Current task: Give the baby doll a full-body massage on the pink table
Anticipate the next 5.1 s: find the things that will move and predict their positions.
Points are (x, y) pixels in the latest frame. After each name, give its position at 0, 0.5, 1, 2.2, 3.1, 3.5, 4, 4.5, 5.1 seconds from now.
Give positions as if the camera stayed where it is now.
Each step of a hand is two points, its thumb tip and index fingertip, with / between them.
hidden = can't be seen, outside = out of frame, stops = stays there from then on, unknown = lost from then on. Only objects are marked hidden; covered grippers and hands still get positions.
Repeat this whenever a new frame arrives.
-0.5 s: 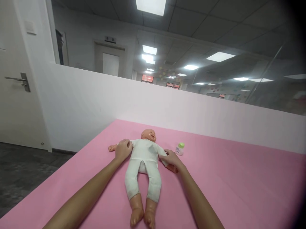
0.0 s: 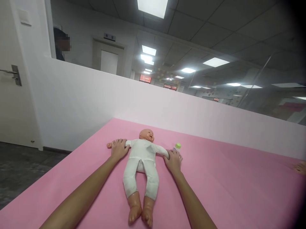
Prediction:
left hand: (128, 145)/(127, 143) (130, 146)/(129, 146) (134, 172)/(136, 158) (147, 142)/(149, 138) (151, 134)/(152, 130) (149, 136)/(151, 133) (147, 133)/(149, 129) (144, 133)/(145, 128) (142, 133)/(145, 129)
right hand: (166, 156)/(166, 151) (157, 158)/(156, 171) (153, 172)/(152, 175) (156, 168)/(162, 175) (157, 165)/(162, 173) (159, 146)/(158, 149) (152, 134)/(151, 131) (149, 133)/(149, 130) (148, 132)/(147, 130)

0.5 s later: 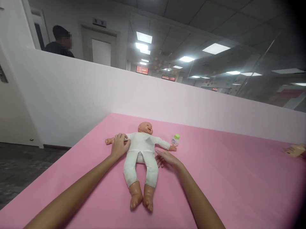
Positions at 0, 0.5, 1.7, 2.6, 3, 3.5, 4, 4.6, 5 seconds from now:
left hand: (128, 140)/(127, 140) (134, 164)/(135, 151) (145, 135)/(147, 131) (149, 127)/(149, 123) (147, 129)/(149, 126) (145, 127)/(147, 123) (142, 126)/(143, 121) (140, 127)/(143, 122) (144, 125)/(145, 123)
right hand: (156, 150)/(155, 162) (152, 163)/(152, 166) (155, 159)/(161, 165) (155, 156)/(161, 163) (158, 138)/(157, 142) (150, 127)/(149, 124) (147, 126)/(147, 123) stops

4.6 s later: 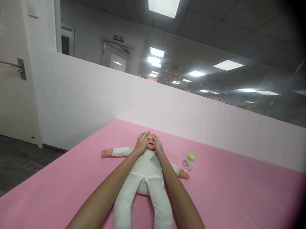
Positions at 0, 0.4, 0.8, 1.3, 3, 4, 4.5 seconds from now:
left hand: (146, 138)/(150, 133) (152, 137)/(153, 134) (152, 137)/(153, 134) (151, 137)/(153, 133) (159, 138)/(158, 135) (154, 137)/(155, 132) (152, 138)/(152, 135)
right hand: (154, 136)/(153, 134) (155, 138)/(155, 135) (156, 137)/(155, 134) (156, 137)/(155, 135) (169, 144)/(160, 145) (160, 138)/(160, 135) (159, 140)/(157, 137)

